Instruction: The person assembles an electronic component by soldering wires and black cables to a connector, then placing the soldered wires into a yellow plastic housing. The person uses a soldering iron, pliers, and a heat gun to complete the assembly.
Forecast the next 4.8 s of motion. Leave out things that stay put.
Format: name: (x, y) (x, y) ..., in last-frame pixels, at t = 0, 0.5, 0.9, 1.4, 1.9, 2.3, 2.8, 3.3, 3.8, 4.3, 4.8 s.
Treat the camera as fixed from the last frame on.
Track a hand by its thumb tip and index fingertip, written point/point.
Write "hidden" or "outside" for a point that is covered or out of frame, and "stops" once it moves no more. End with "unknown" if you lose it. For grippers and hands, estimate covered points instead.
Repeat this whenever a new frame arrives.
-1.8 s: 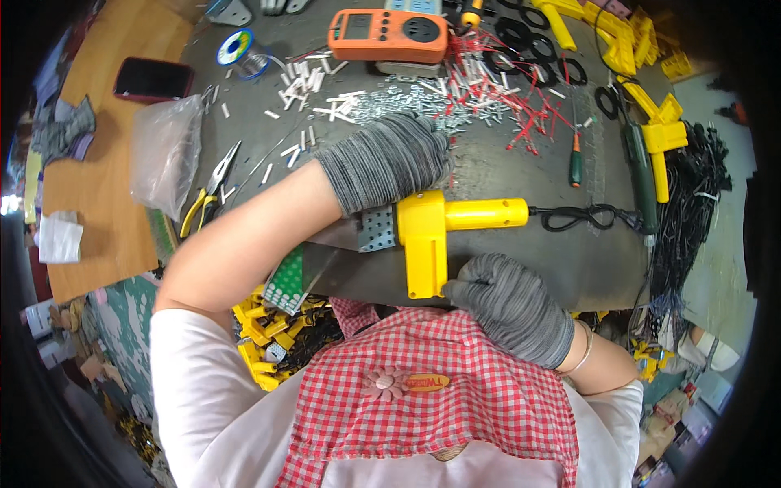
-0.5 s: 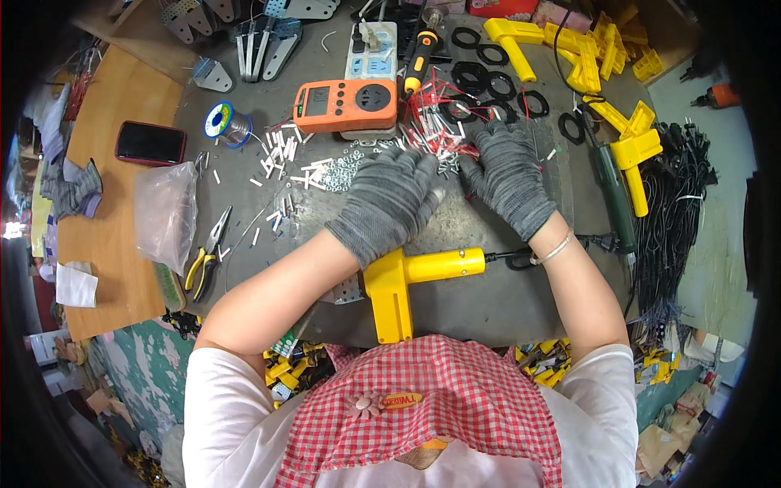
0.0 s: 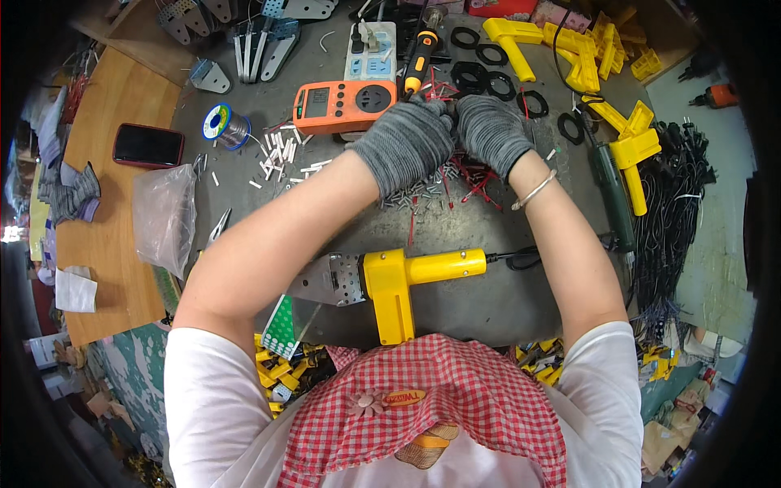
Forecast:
yellow pipe welder with metal plate and black cord: (388, 274) (388, 274) (388, 274) (393, 284) (401, 281) (402, 279) (399, 278) (400, 276) (400, 279) (407, 268) (406, 264)
dark green electric screwdriver: (613, 195) (613, 195) (613, 195) (613, 195) (613, 195) (620, 184) (591, 252) (570, 241) (572, 275) (509, 407) (532, 411)
long silver screw: hidden (507, 122) (504, 218) hidden hidden hidden hidden hidden hidden hidden hidden
left hand: (434, 146)/(437, 132) (433, 148)/(436, 135) (445, 145)/(462, 130) (423, 280)/(457, 243) (443, 275)/(428, 253) (448, 276)/(438, 245) (462, 272)/(451, 240) (462, 267)/(446, 245) (463, 267)/(452, 240) (468, 266)/(459, 235) (464, 267)/(449, 243)
right hand: (448, 128)/(458, 117) (523, 120)/(517, 111) (516, 221)/(518, 204) (440, 283)/(446, 273) (432, 327)/(425, 305) (617, 209)/(624, 173) (508, 255)/(527, 208) (471, 257)/(486, 221) (465, 266)/(491, 238) (435, 398)/(423, 371) (441, 367)/(450, 343)

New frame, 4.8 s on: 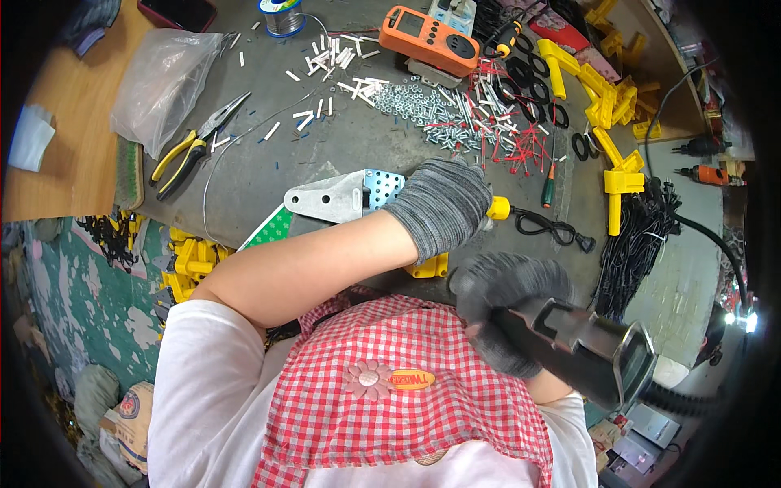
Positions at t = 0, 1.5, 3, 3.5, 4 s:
yellow pipe welder with metal plate and black cord: (423, 207) (432, 218) (422, 214) (443, 210) (443, 210)
dark green electric screwdriver: (571, 348) (566, 176) (547, 194) stops
left hand: (483, 223)/(471, 199) (442, 226)/(426, 185) (390, 241)/(398, 181) (394, 133)/(382, 123) (388, 131)/(389, 118)
right hand: (479, 305)/(491, 281) (479, 211)/(490, 161) (575, 183)/(564, 178) (585, 188)/(573, 188) (584, 186)/(573, 186)

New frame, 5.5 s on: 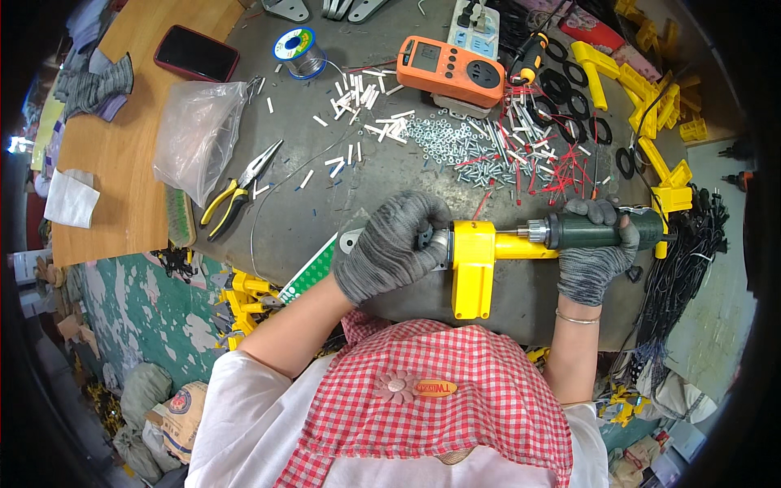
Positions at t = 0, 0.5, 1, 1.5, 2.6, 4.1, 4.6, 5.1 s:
yellow pipe welder with metal plate and black cord: (473, 248) (473, 249) (473, 249) (454, 248) (448, 247) (302, 160) (305, 149) (305, 149)
dark green electric screwdriver: (591, 232) (604, 248) (587, 263) (576, 263) (578, 261) (642, 284) stops
green dot sticker sheet: (312, 271) (312, 271) (312, 271) (312, 271) (312, 271) (312, 271) (312, 271) (316, 290)
left hand: (441, 245)/(441, 220) (367, 138)/(361, 130) (399, 224)/(391, 214) (410, 264)/(408, 254) (413, 268)/(412, 257) (257, 163)/(260, 118) (256, 266)/(251, 267) (317, 314)/(318, 298)
right hand: (626, 221)/(617, 203) (641, 242)/(632, 217) (623, 256)/(613, 234) (615, 258)/(606, 228) (617, 258)/(606, 234) (476, 69)/(480, 48) (496, 63)/(499, 46) (331, 299)/(326, 289)

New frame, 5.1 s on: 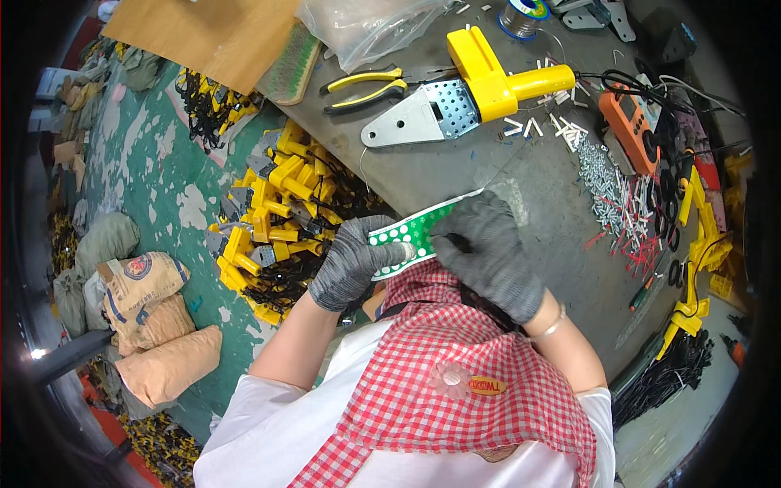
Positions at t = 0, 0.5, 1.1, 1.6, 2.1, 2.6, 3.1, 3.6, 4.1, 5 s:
yellow pipe welder with metal plate and black cord: (491, 95) (491, 95) (491, 95) (483, 97) (484, 83) (407, 143) (258, 191) hidden hidden hidden
green dot sticker sheet: (425, 229) (433, 216) (435, 210) (464, 218) (455, 211) stops
gray metal heating plate with perforated guard: outside outside outside outside outside outside outside outside outside (549, 258)
black gasket ring: hidden hidden hidden hidden hidden hidden hidden (680, 253) (685, 261) (605, 294)
left hand: (409, 255)/(410, 237) (421, 249)/(419, 234) (418, 242)/(418, 224) (454, 186)/(456, 134) (515, 112)/(533, 64) (489, 162)/(487, 89) (262, 219)/(269, 203) (285, 218)/(290, 212) outside (535, 275)/(544, 249)
right hand: (440, 247)/(438, 234) (435, 242)/(441, 239) (444, 229)/(455, 227) (505, 80)/(499, 75) (668, 135)/(675, 125) (681, 165)/(657, 169) (485, 319)/(474, 275) (671, 258)/(675, 248) (675, 262)/(680, 257) (582, 307)/(595, 296)

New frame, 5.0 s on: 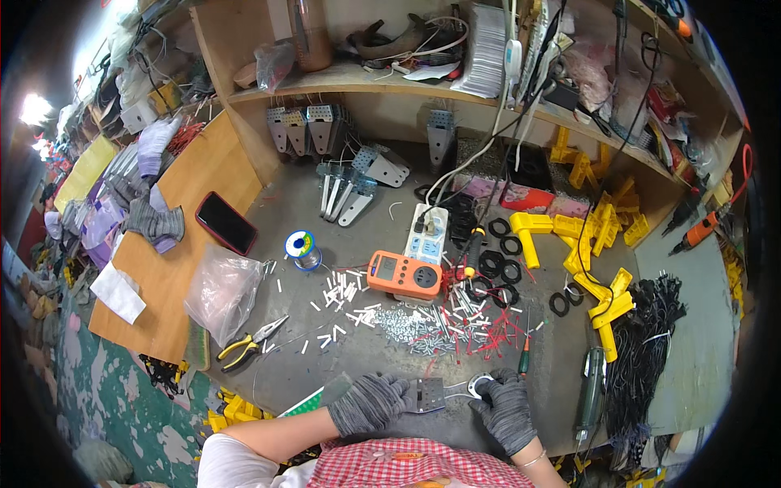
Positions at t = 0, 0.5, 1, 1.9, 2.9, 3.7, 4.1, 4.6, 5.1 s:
gray metal heating plate with perforated guard: (415, 395) (405, 392) (397, 397) (396, 396) (419, 400) stops
black gasket ring: (481, 387) (495, 382) (465, 384) hidden (441, 407) stops
yellow plastic handle housing: (609, 317) (609, 317) (609, 317) (603, 313) (417, 355) (434, 328) (456, 310) (464, 348) (458, 341)
left hand: (403, 414)/(404, 393) (459, 395)/(458, 381) (452, 406)/(448, 383) (445, 426)/(448, 395) (419, 370)/(413, 348) (431, 348)/(420, 322) (445, 334)/(438, 310) (450, 368)/(444, 346) (455, 368)/(444, 347)
right hand: (476, 405)/(482, 391) (481, 396)/(493, 379) (459, 397)/(476, 363) (598, 358)/(615, 338) (487, 305)/(490, 297) (465, 318)/(472, 311) (483, 312)/(487, 300) (487, 346)/(491, 330) (484, 363)/(483, 353)

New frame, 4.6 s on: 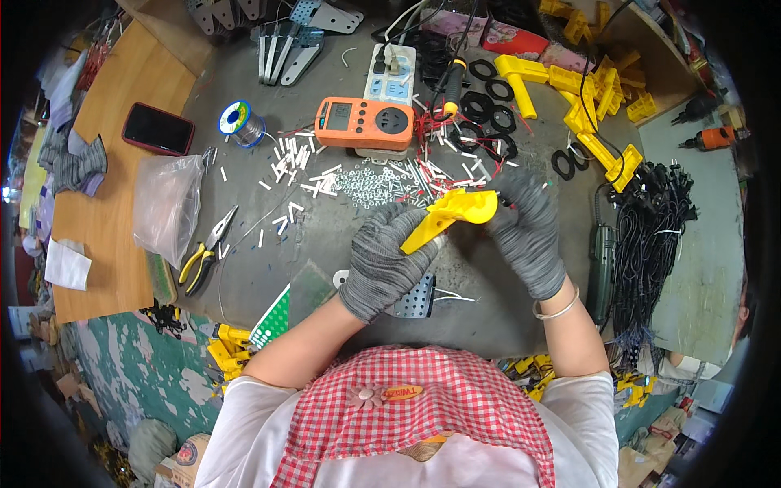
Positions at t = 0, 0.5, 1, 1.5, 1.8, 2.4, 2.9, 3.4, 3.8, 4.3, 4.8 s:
dark green electric screwdriver: (602, 272) (602, 272) (602, 272) (602, 272) (602, 272) (601, 264) (572, 268) (559, 265) (557, 263) (554, 260) (550, 257)
gray metal heating plate with perforated guard: (403, 294) (403, 294) (396, 289) (391, 285) (393, 287) (388, 288) (382, 289) stops
yellow plastic handle housing: (451, 215) (443, 207) (494, 233) (511, 255) (463, 277) (459, 277) (449, 277) stops
left hand: (437, 242)/(425, 213) (443, 243)/(425, 214) (451, 288)/(456, 235) (442, 308)/(446, 247) (438, 318)/(442, 241) (432, 315)/(445, 257) (427, 313)/(438, 256) (430, 312)/(438, 258) (363, 208)/(360, 201) (369, 217)/(366, 205) (362, 217)/(359, 203)
right hand: (482, 211)/(485, 189) (482, 235)/(478, 221) (477, 266)/(465, 243) (526, 275)/(531, 249) (488, 300)/(489, 275) (588, 258)/(606, 246) (595, 245)/(586, 233) (588, 254)/(576, 235) (587, 250)/(574, 227) (586, 246)/(573, 223) (582, 242)/(568, 220)

